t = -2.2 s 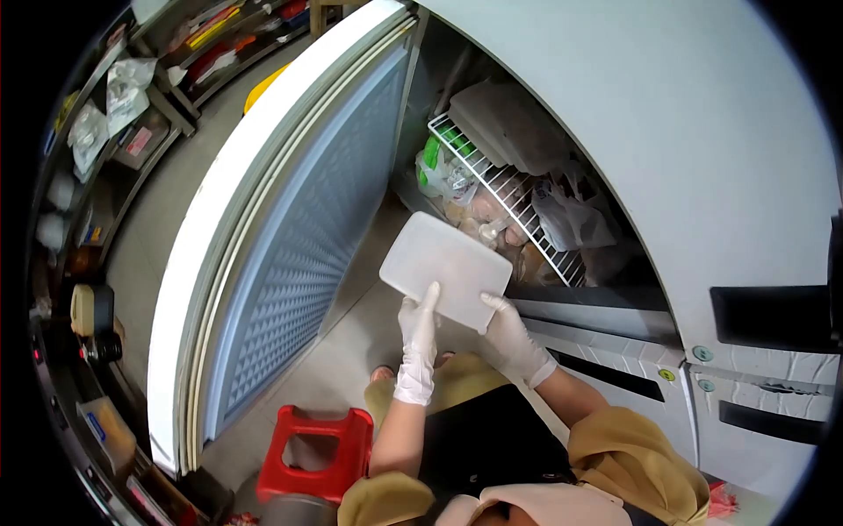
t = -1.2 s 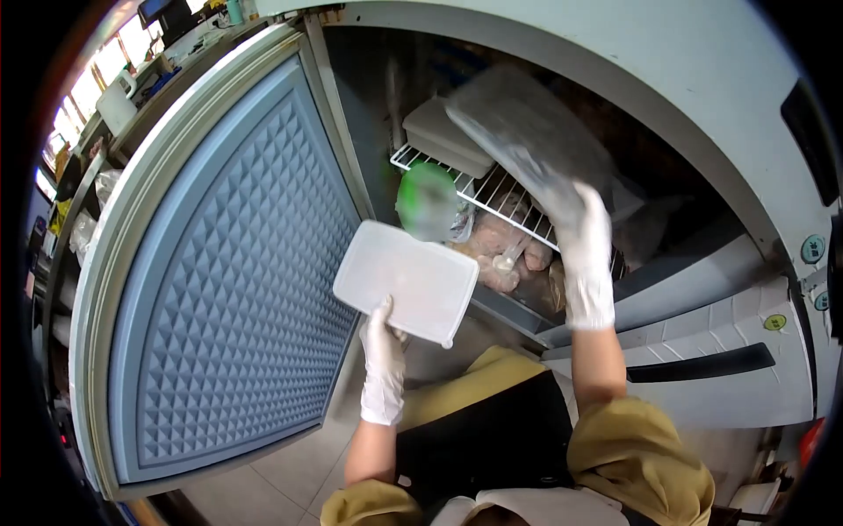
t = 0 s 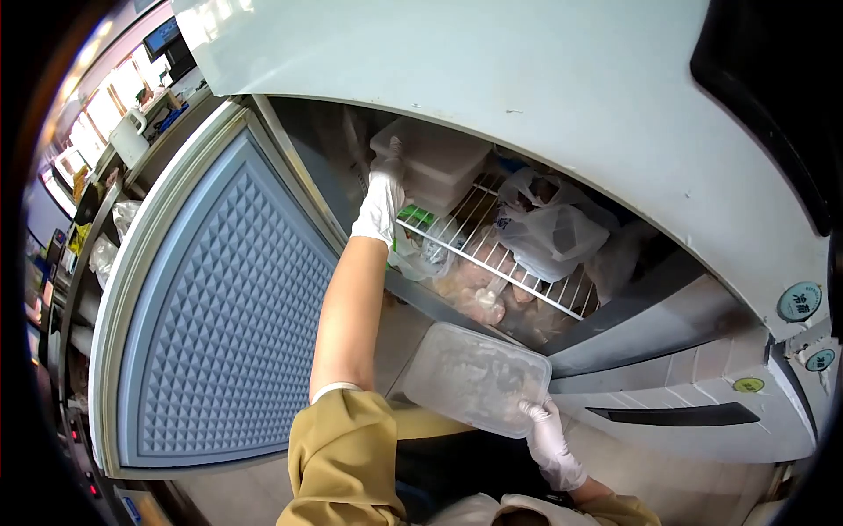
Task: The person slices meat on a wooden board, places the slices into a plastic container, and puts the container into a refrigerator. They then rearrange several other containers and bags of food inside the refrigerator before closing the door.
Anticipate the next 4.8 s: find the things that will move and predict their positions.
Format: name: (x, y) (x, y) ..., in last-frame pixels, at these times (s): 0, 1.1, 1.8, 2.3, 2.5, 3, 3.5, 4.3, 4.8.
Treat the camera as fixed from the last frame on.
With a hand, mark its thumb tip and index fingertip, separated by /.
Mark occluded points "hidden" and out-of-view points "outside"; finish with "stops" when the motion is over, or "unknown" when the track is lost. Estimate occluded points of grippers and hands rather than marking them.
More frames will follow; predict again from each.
white lidded plastic container: (432, 153) (430, 158) (409, 174) (407, 162) (416, 166) (417, 165) (418, 165) (416, 168) (414, 173)
frosted clear plastic container: (477, 379) (474, 380) (496, 275) (500, 242) (513, 226) (511, 203) (502, 204) stops
white lidded plastic container: (432, 191) (432, 191) (416, 222) (417, 209) stops
left hand: (399, 142)/(404, 170) (410, 160)/(424, 173) (386, 171)/(392, 186) (382, 165)/(395, 176) (393, 168)/(403, 176) (384, 162)/(392, 189) (375, 171)/(404, 185) (381, 202)/(394, 206) (389, 219)/(390, 218)
right hand: (520, 405)/(522, 385) (515, 398)/(517, 381) (515, 309)/(553, 286) (522, 264)/(549, 255) (524, 249)/(555, 244) (503, 224)/(542, 217) (495, 232)/(543, 214) (484, 223)/(533, 205) (495, 220)/(530, 213)

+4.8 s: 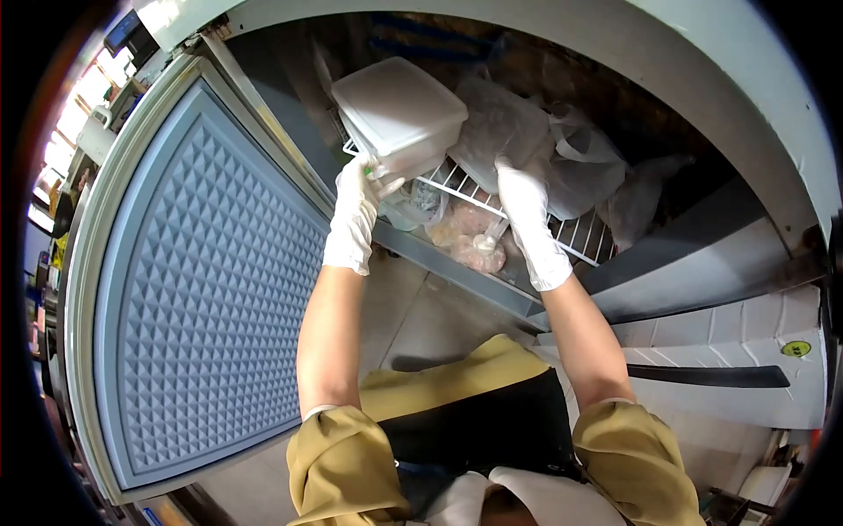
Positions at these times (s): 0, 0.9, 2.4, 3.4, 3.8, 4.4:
white lidded plastic container: (399, 107) (394, 78) (395, 66) stops
frosted clear plastic container: (499, 131) (430, 144) (397, 127) stops
white lidded plastic container: (406, 154) (394, 121) (394, 104) stops
white plastic bag of dark meat: (581, 163) (581, 163) (581, 163) (553, 156) (548, 159) (556, 162)
left hand: (374, 160)/(375, 159) (382, 133)/(383, 133) (398, 145)/(391, 135) (530, 208)/(530, 195) (529, 217)/(523, 212) (546, 219)/(547, 213)
right hand: (498, 154)/(536, 147) (458, 119)/(457, 133) (457, 83)/(462, 82) (562, 209)/(576, 177) (537, 236)/(548, 229) (549, 211)/(561, 194)

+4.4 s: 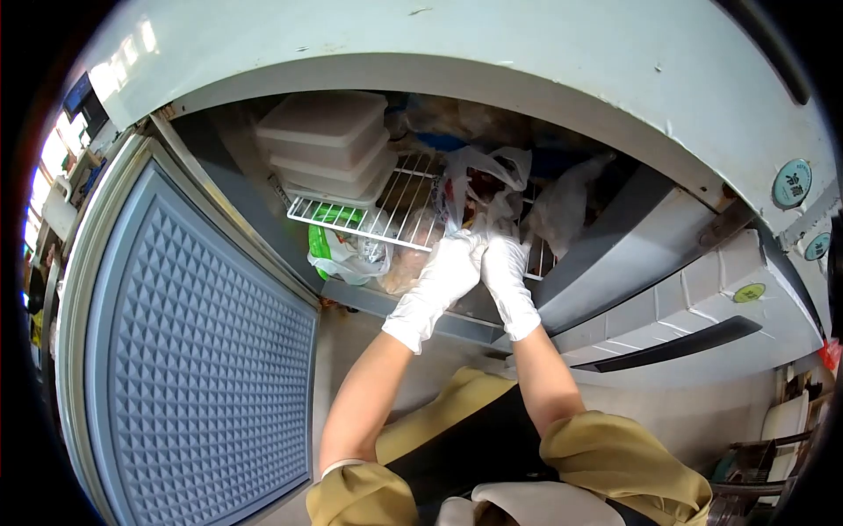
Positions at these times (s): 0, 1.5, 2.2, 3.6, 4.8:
white plastic bag of dark meat: (482, 192) (461, 204) (461, 204) (461, 204) hidden
clear bag of pink meat: hidden (409, 293) (434, 285) (449, 293) hidden
refrigerator door with blue lining: (195, 348) (195, 348) (195, 348) (235, 397) (374, 267)
refrigerator door with blue lining: (678, 335) (678, 335) (678, 335) (688, 350) (703, 438)
left hand: (481, 248)/(482, 242) (303, 461)/(310, 456) outside unknown
right hand: (485, 239)/(493, 220) (431, 307)/(435, 287) (453, 293)/(463, 274) (658, 338)/(656, 338) outside/(652, 523)

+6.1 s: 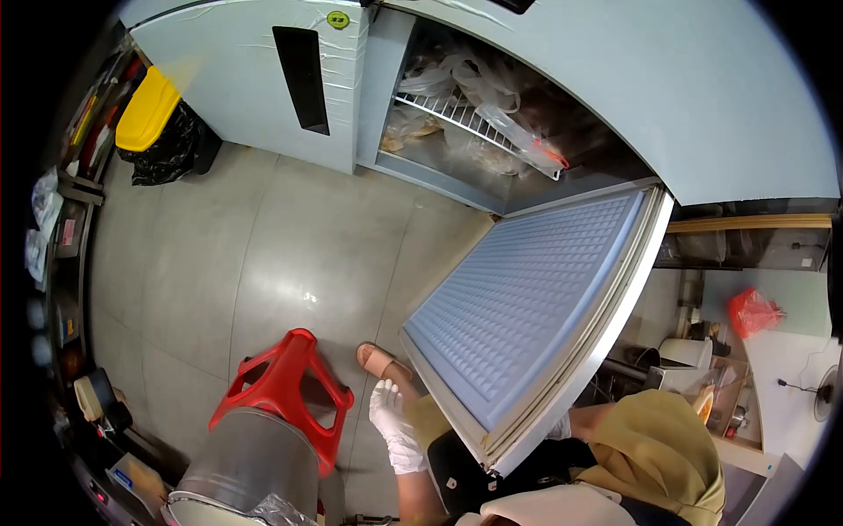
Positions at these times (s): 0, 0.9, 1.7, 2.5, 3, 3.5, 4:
refrigerator door with blue lining: (533, 316) (522, 320) (508, 303) (508, 303) (508, 303) (508, 278) (490, 160)
left hand: (377, 391)/(381, 380) (371, 388)/(378, 380) (352, 342)/(360, 333) (344, 352)/(348, 344) (389, 366)/(397, 364) (400, 323)/(410, 319) (366, 354)/(371, 340)
right hand: (450, 427)/(451, 419) (424, 430)/(428, 423) (522, 164)/(516, 171) (499, 84)/(504, 77) (485, 139)/(489, 130) (572, 312)/(577, 307) (530, 179)/(523, 167)

